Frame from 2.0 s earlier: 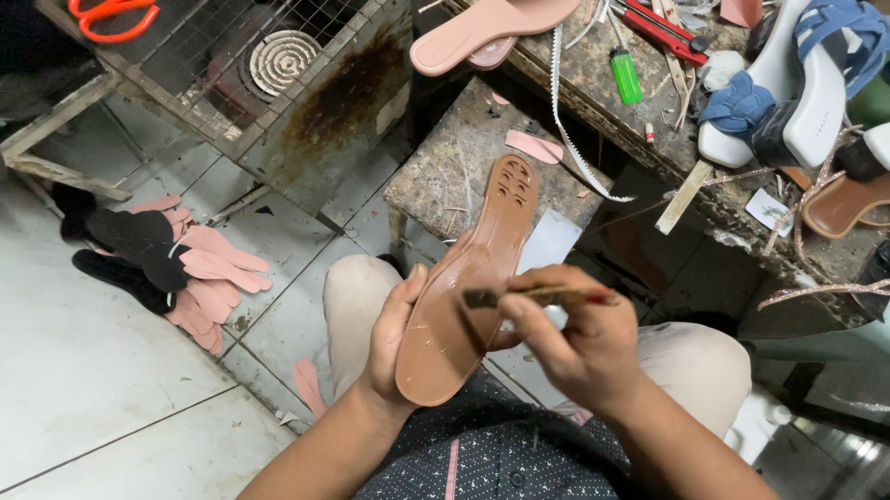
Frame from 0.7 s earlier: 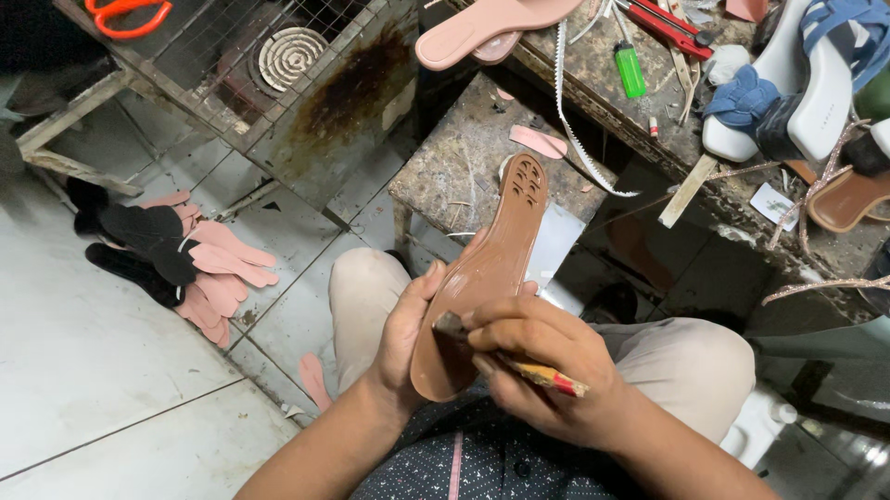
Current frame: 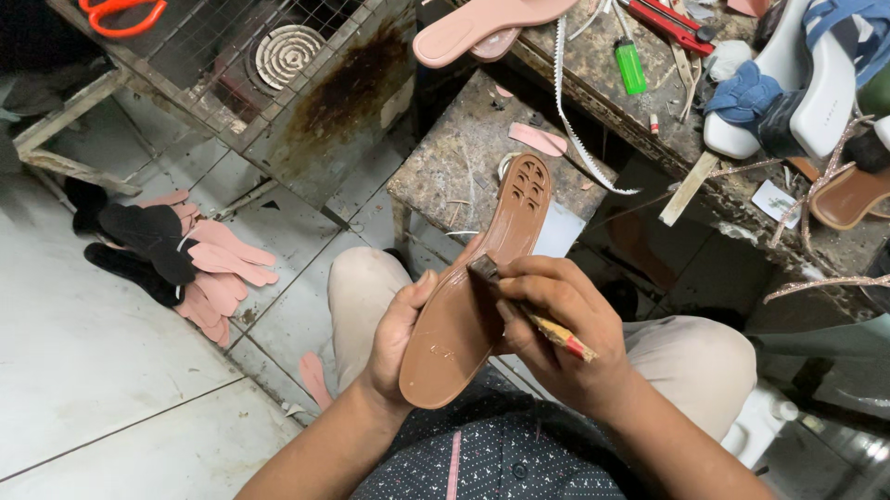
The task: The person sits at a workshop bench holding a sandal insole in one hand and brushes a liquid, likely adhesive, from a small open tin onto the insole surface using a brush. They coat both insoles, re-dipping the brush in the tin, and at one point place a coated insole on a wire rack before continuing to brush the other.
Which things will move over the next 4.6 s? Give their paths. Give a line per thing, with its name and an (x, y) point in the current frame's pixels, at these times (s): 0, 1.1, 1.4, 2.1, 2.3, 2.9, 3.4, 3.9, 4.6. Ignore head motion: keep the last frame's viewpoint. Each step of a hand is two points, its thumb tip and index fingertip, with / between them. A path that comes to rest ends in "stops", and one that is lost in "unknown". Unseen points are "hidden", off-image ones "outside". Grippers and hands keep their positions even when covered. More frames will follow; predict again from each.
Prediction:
brown sandal insole: (476, 282) (422, 278) (426, 272) (451, 291) (472, 293) (492, 310) (497, 306) (497, 310) (504, 311)
wooden glue brush with red tip: (534, 314) (550, 161) (539, 163) (564, 169) (603, 190) (551, 327) (562, 323) (556, 328) (589, 299)
left hand: (428, 273)/(484, 242) (333, 271)/(407, 250) (430, 331)/(376, 241) (429, 352)/(411, 249) (447, 354)/(437, 245) (477, 376)/(495, 250) (480, 372)/(484, 250) (481, 375)/(488, 254) (487, 373)/(503, 256)
right hand: (504, 308)/(511, 285) (533, 173)/(540, 165) (522, 171)/(532, 163) (555, 168)/(555, 165) (599, 194)/(589, 179) (518, 327)/(524, 300) (529, 317)/(536, 293) (521, 319)/(533, 294) (549, 292)/(566, 276)

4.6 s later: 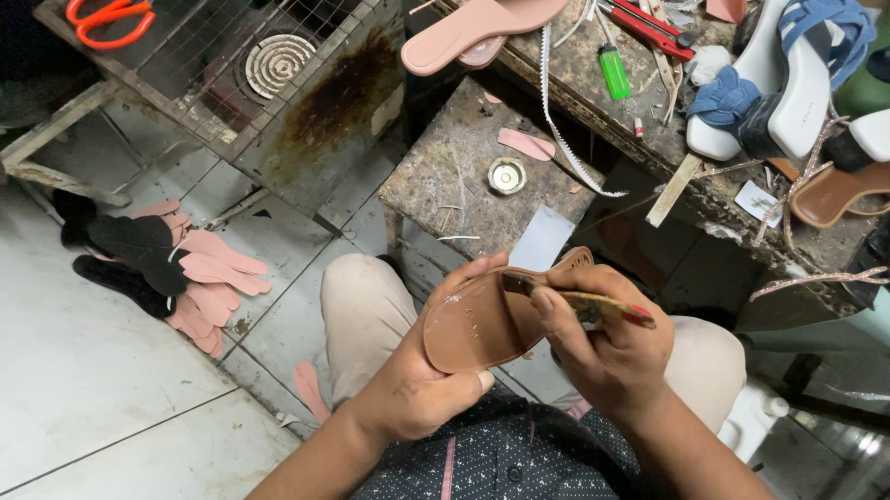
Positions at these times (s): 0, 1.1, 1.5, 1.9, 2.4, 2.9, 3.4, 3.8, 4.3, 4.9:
brown sandal insole: (495, 314) (495, 302) (494, 303) (493, 304) (496, 303) (494, 299) (495, 300) (494, 301) (487, 324) (470, 309)
wooden glue brush with red tip: (578, 300) (536, 321) (529, 331) (518, 348) (522, 353) (518, 359) (510, 374) (506, 378) (553, 347) (580, 263)
left hand: (480, 376)/(493, 260) (482, 382)/(503, 265) (485, 386)/(503, 268) (494, 381)/(520, 297) (496, 382)/(503, 267) (485, 385)/(502, 271) (502, 384)/(524, 302) (503, 387)/(519, 297) (471, 377)/(499, 282) (443, 359)/(449, 257)
right hand: (539, 295)/(555, 278) (502, 320)/(515, 299) (493, 335)/(504, 311) (476, 354)/(487, 331) (482, 353)/(495, 322) (479, 358)/(486, 326) (479, 372)/(477, 340) (482, 383)/(473, 343) (517, 345)/(524, 317) (543, 266)/(548, 248)

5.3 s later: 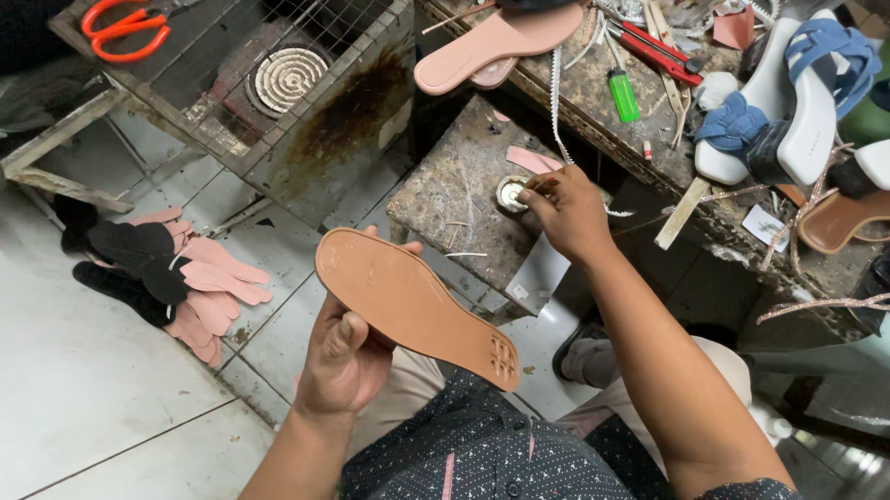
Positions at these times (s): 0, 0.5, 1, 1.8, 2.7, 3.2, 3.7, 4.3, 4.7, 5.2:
brown sandal insole: (417, 306) (420, 296) (486, 316) (501, 328) (494, 334) (473, 311) (462, 317) (446, 326) (435, 333) (411, 349)
wooden glue brush with red tip: (541, 187) (541, 196) (592, 211) (558, 283) (545, 318) (579, 244) (555, 256) (539, 272) (527, 284) (508, 310)
left hand: (351, 323)/(373, 235) (335, 276)/(388, 226) (428, 314)/(451, 223) (459, 347)/(480, 250) (466, 347)/(482, 252) (416, 272)/(472, 199) (420, 272)/(476, 217) (416, 269)/(480, 228) (407, 267)/(480, 243) (398, 261)/(482, 263)
right hand: (525, 196)/(532, 189) (527, 201)/(534, 191) (580, 216)/(572, 212) (516, 287)/(530, 267) (502, 320)/(519, 293) (537, 248)/(556, 218) (508, 260)/(534, 227) (489, 279)/(518, 241) (477, 291)/(507, 251) (460, 313)/(489, 275)

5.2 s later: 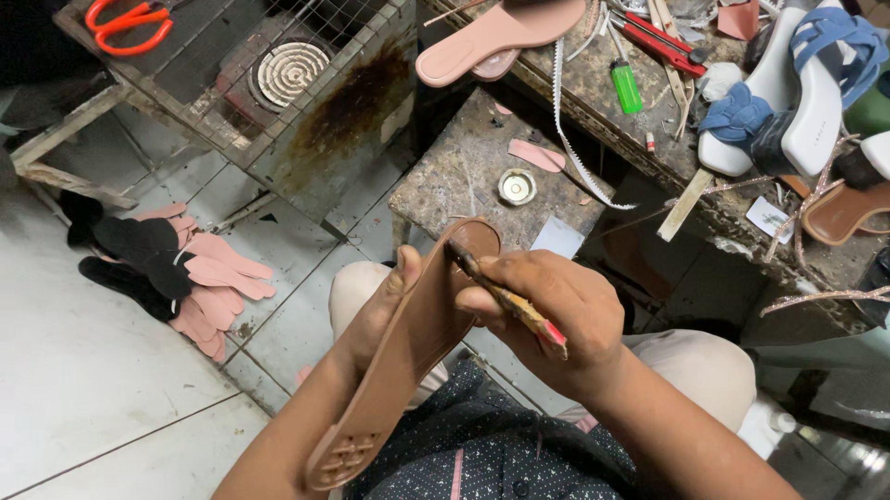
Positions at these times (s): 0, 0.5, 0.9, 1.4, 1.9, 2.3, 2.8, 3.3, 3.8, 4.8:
brown sandal insole: (413, 340) (413, 351) (411, 355) (409, 361) (412, 362) (414, 363) (412, 363) (376, 329) (330, 326) (406, 333)
wooden glue brush with red tip: (509, 299) (531, 287) (499, 323) (514, 330) (512, 361) (529, 321) (525, 317) (555, 254) (539, 175) (596, 217)
left hand: (399, 252)/(484, 255) (407, 247)/(488, 247) (411, 252)/(481, 275) (410, 250)/(472, 260) (412, 257)/(482, 262) (415, 262)/(483, 255) (418, 264)/(484, 259) (352, 232)/(425, 243) (255, 298)/(322, 267) (371, 283)/(409, 240)
right hand: (461, 303)/(490, 264) (485, 287)/(511, 260) (459, 324)/(477, 292) (479, 325)/(487, 298) (478, 337)/(486, 318) (500, 302)/(509, 286) (495, 296)/(505, 278) (523, 257)/(530, 236) (527, 184)/(535, 178) (580, 224)/(574, 208)

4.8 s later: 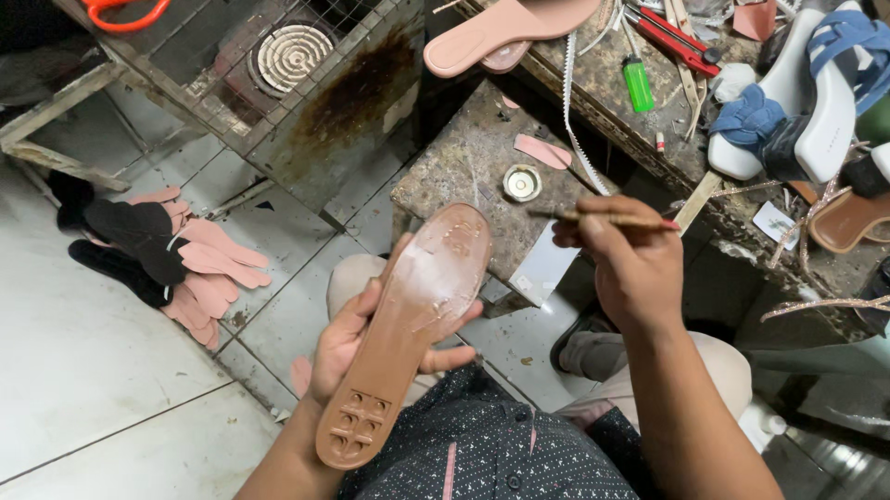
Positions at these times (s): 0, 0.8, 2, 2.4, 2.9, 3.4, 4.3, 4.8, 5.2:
brown sandal insole: (407, 331) (447, 348) (439, 349) (443, 349) (441, 345) (436, 345) (420, 337) (394, 317) (394, 304)
wooden glue brush with red tip: (604, 218) (561, 310) (512, 377) (551, 309) (573, 291) (506, 343) (493, 336) (565, 210) (545, 179)
left hand: (373, 278)/(413, 235) (423, 300)/(471, 259) (422, 293)/(471, 259) (425, 306)/(472, 265) (424, 303)/(468, 260) (427, 286)/(474, 254) (401, 300)/(450, 272) (362, 279)/(414, 252) (355, 286)/(408, 253)
right hand: (587, 224)/(582, 208) (532, 304)/(537, 279) (491, 377)/(488, 344) (518, 300)/(528, 280) (541, 283)/(550, 265) (485, 348)/(478, 317) (474, 334)/(474, 317) (538, 214)/(543, 209) (528, 188)/(539, 182)

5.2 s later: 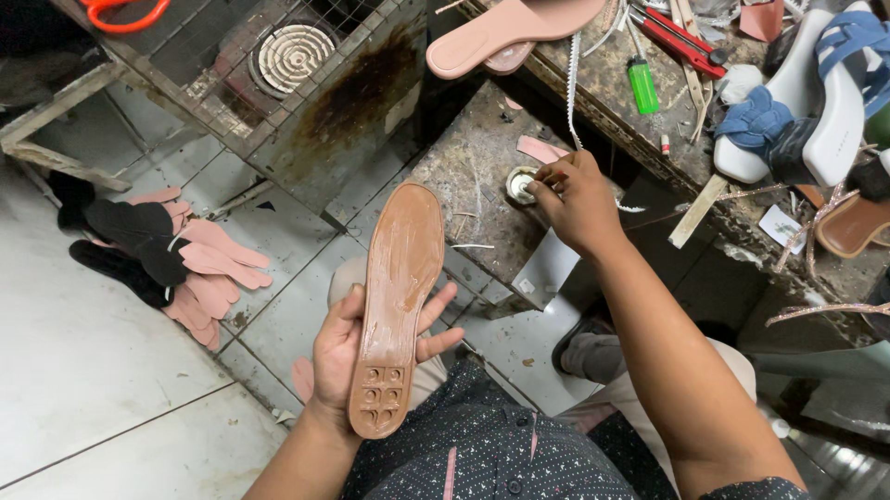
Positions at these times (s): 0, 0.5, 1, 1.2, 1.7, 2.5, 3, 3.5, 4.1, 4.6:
brown sandal insole: (396, 308) (401, 306) (437, 305) (442, 316) (449, 271) (487, 276) (558, 280) (591, 326) (514, 303) (466, 327)
wooden glue brush with red tip: (548, 181) (567, 183) (510, 308) (562, 244) (483, 403) (530, 405) (599, 391) (718, 474) (619, 338) (588, 318)
left hand: (356, 291)/(410, 256) (364, 296)/(414, 254) (404, 297)/(454, 258) (405, 314)/(457, 273) (421, 250)/(481, 235) (457, 251)/(523, 246) (529, 255)/(588, 238) (553, 306)/(617, 290) (486, 290)/(528, 245) (432, 300)/(487, 259)
right hand: (531, 190)/(541, 184) (547, 181)/(548, 186) (488, 312)/(493, 294) (523, 249)/(525, 237) (454, 387)/(458, 371) (499, 404)/(501, 383) (563, 383)/(578, 368) (680, 460)/(688, 436) (597, 335)/(600, 307) (562, 313)/(568, 289)

